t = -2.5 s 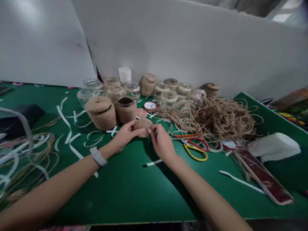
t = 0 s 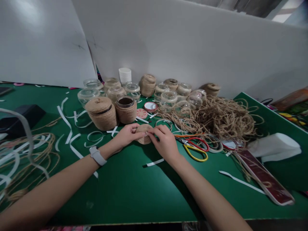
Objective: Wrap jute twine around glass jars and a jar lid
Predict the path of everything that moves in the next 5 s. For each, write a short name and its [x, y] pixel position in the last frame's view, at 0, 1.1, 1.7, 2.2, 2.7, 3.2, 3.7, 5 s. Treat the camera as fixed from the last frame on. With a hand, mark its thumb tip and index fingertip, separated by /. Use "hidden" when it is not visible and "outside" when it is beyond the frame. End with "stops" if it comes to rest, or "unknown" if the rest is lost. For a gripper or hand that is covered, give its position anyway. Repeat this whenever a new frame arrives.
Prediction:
left hand: [149, 134]/[145, 132] [147, 130]/[145, 127] [149, 133]/[147, 133] [147, 129]/[142, 126] [147, 131]/[143, 126] [148, 132]/[142, 126] [148, 132]/[144, 127] [147, 131]/[144, 121]

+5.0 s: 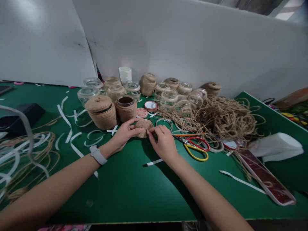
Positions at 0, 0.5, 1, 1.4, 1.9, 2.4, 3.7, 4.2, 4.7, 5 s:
left hand: [147, 130]/[145, 121] [146, 127]/[142, 130] [143, 124]/[141, 126] [143, 124]/[140, 126] [147, 131]/[140, 127] [148, 130]/[143, 125] [147, 131]/[143, 132] [146, 130]/[143, 127] [146, 127]/[143, 130] [147, 128]/[146, 128]

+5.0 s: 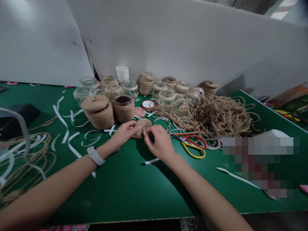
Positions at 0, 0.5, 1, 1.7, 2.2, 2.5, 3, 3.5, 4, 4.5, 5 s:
left hand: [145, 127]/[143, 127] [146, 131]/[144, 127] [145, 132]/[143, 127] [143, 126]/[140, 123] [144, 128]/[142, 121] [145, 129]/[143, 125] [144, 132]/[143, 127] [145, 130]/[143, 128] [143, 129]/[143, 128] [144, 129]/[145, 128] [142, 125]/[140, 129]

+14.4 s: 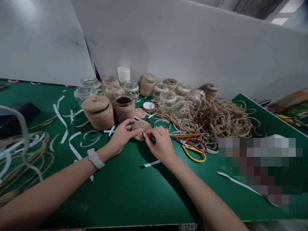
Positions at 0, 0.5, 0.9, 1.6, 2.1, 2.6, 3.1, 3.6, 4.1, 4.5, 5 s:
left hand: [145, 130]/[138, 124] [143, 128]/[139, 125] [148, 132]/[147, 130] [146, 131]/[143, 129] [146, 132]/[142, 128] [146, 128]/[142, 128] [147, 132]/[143, 128] [143, 128]/[139, 126] [145, 130]/[141, 123] [145, 131]/[142, 126] [146, 134]/[144, 127]
right hand: [145, 134]/[146, 137] [150, 131]/[148, 132] [151, 130]/[149, 131] [148, 132]/[148, 135] [148, 132]/[147, 134] [148, 132]/[147, 134] [148, 132]/[147, 134] [149, 131]/[148, 131] [149, 132]/[148, 134] [147, 134]/[146, 136] [148, 132]/[148, 134]

